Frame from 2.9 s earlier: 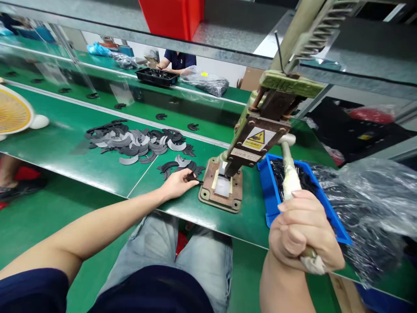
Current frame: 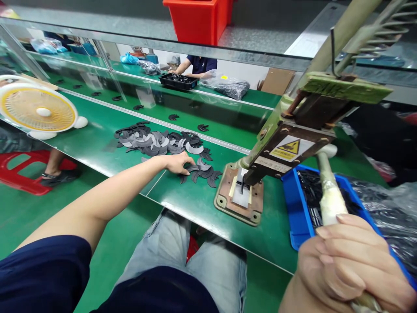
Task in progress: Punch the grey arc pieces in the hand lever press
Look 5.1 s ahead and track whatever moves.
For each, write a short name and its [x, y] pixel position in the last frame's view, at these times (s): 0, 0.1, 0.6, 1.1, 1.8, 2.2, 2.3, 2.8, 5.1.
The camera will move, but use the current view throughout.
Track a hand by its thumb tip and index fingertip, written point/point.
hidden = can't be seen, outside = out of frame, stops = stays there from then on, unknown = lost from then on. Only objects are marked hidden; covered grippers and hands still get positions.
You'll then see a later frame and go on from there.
cream press lever handle: [332, 204] [331, 204] [328, 204] [331, 204] [351, 201] outside stops
grey arc piece: [241, 175] [241, 175] [241, 175] [241, 175] [240, 178] [224, 183] [214, 188] [213, 210] [221, 133]
grey arc piece: [194, 168] [193, 168] [220, 170] [233, 179] [234, 182] [220, 189] [212, 195] [210, 210] [219, 134]
black curved plastic clip: [242, 183] [242, 183] [242, 183] [242, 183] [242, 183] [233, 187] [230, 192] [227, 204] [222, 134]
left hand: [188, 175]/[193, 165] [189, 175]/[191, 167] [224, 173]/[215, 173] [240, 182]/[232, 180] [239, 183]/[233, 181] [234, 182]/[222, 182] [231, 188]/[219, 187] [224, 210]/[214, 208] [189, 182]/[190, 174]
right hand: [333, 270]/[331, 266] [334, 269]/[332, 266] [340, 268]/[330, 268] [350, 267]/[328, 269] outside/[373, 254] [331, 215]/[369, 202] [277, 213]/[290, 201] [230, 218]/[228, 212] unknown

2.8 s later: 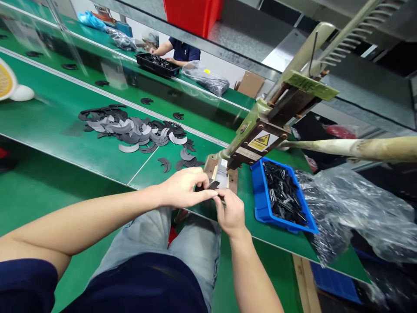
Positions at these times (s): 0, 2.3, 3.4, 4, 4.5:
cream press lever handle: [358, 148] [358, 148] [358, 148] [358, 148] [406, 152]
grey arc piece: [212, 185] [210, 125] stops
grey arc piece: [206, 188] [209, 125] stops
black curved plastic clip: [214, 186] [211, 125] stops
black curved plastic clip: hidden hidden [215, 208] [215, 212] [222, 173]
left hand: [212, 191]/[202, 190] [175, 170]/[175, 163] [210, 211]/[215, 205] [215, 215]/[213, 207] [220, 172]/[221, 173]

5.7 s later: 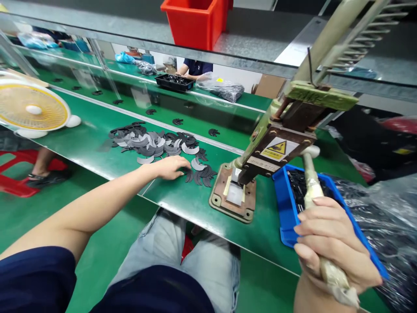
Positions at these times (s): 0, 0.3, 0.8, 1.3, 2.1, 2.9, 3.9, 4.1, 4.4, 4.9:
grey arc piece: hidden hidden [206, 173] [227, 175] hidden [234, 179] stops
grey arc piece: hidden hidden hidden hidden hidden [197, 165] [213, 183] [219, 176] [229, 174] [228, 179]
left hand: [182, 173]/[191, 170] [188, 175]/[191, 175] [200, 178]/[203, 176] [230, 182]/[222, 180] unknown
right hand: [295, 243]/[296, 246] [305, 238]/[301, 245] [309, 238]/[303, 247] [307, 240]/[304, 249] [313, 240]/[305, 249] [306, 234]/[303, 246] [306, 236]/[306, 249] [307, 237]/[306, 248] [306, 236]/[306, 248] [316, 238]/[305, 248]

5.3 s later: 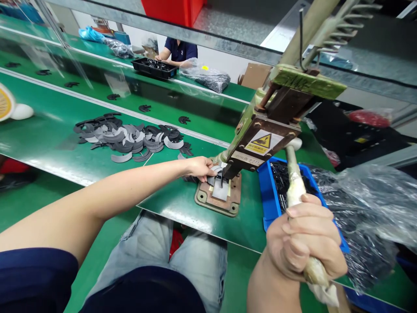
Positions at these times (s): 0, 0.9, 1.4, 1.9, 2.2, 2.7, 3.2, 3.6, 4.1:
cream press lever handle: [296, 191] outside stops
black curved plastic clip: [222, 179] [214, 199] [207, 222] [198, 219] [196, 229] [188, 158] [203, 127] stops
grey arc piece: [219, 172] [194, 194] [180, 222] [179, 229] [182, 230] [185, 158] [204, 126] stops
grey arc piece: [213, 177] [151, 221] [131, 261] [144, 257] [151, 267] [181, 162] [202, 127] stops
black curved plastic clip: hidden hidden hidden hidden hidden hidden hidden [292, 209] [327, 204]
left hand: [219, 177]/[212, 173] [207, 198]/[197, 195] [206, 214]/[198, 212] [206, 206]/[198, 199] [209, 210]/[193, 210] [196, 162]/[196, 161] [199, 144]/[200, 137] [179, 172]/[179, 168] [176, 173]/[176, 169]
right hand: [302, 238]/[288, 245] [214, 207]/[222, 197] [205, 214]/[208, 214] [210, 219]/[208, 211] [209, 223]/[206, 217] [240, 227]/[239, 216] [292, 217]/[301, 206] [291, 209]/[292, 203] [325, 202]/[326, 198]

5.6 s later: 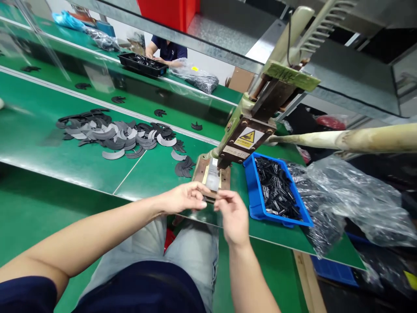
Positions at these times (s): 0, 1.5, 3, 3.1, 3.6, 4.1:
cream press lever handle: [345, 140] [275, 173] [275, 175] stops
black curved plastic clip: [210, 197] [215, 171] stops
grey arc piece: hidden [183, 164] [202, 166] [206, 165] [211, 165] [213, 165]
left hand: [207, 204]/[206, 194] [186, 172]/[185, 160] [207, 168]/[198, 165] [211, 169]/[202, 164] [217, 171]/[210, 168] [219, 172]/[213, 170]
right hand: [223, 198]/[224, 193] [274, 208]/[267, 213] stops

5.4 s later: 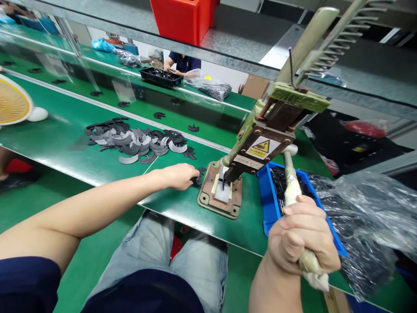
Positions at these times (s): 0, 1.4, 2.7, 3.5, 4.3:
cream press lever handle: [293, 191] [346, 189] outside stops
black curved plastic clip: [223, 182] [223, 182] [218, 199] [220, 206] [220, 135]
grey arc piece: [223, 173] [221, 175] [213, 201] [215, 202] [221, 134]
grey arc piece: [197, 179] [217, 182] [207, 205] [210, 217] [218, 135]
left hand: [192, 181]/[195, 181] [221, 180]/[218, 181] [214, 209]/[202, 206] [219, 212]/[208, 203] [213, 133]/[213, 129]
right hand: [291, 230]/[287, 238] [402, 206]/[373, 197] [216, 216]/[212, 212] [219, 222]/[215, 213] [296, 220]/[300, 211]

